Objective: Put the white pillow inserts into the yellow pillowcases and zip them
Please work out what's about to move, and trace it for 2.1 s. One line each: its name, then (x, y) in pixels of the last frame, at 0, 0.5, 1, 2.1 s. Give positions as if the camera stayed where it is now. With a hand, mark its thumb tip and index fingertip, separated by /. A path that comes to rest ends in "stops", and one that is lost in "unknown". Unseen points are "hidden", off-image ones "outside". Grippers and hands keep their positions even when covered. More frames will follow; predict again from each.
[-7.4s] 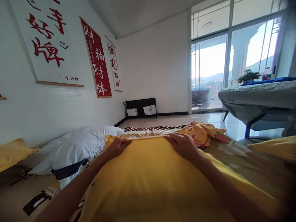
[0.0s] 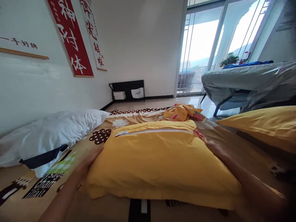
yellow pillowcase with white insert: (155, 162) (147, 166) (139, 170) (139, 170)

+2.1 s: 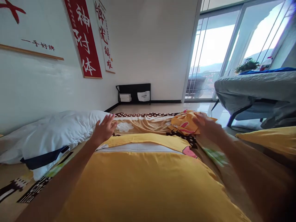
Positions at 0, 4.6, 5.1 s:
yellow pillowcase with white insert: (143, 182) (131, 160) (132, 157)
right hand: (191, 114)/(191, 109) (184, 139)/(175, 132) (182, 139)/(176, 135)

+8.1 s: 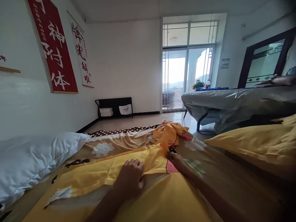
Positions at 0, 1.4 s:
yellow pillowcase with white insert: (125, 194) (108, 206)
left hand: (142, 178)/(142, 176) (42, 177)/(44, 181)
right hand: (165, 158)/(167, 161) (172, 173)/(170, 166)

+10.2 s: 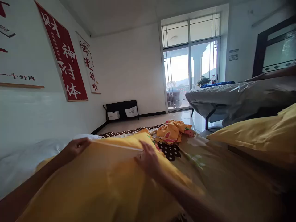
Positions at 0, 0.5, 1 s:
yellow pillowcase with white insert: (104, 182) (116, 186) (116, 196)
left hand: (93, 145)/(88, 152) (92, 162)/(88, 171) (98, 181)/(95, 191)
right hand: (135, 163)/(137, 146) (153, 157)/(156, 163) (162, 168)/(165, 167)

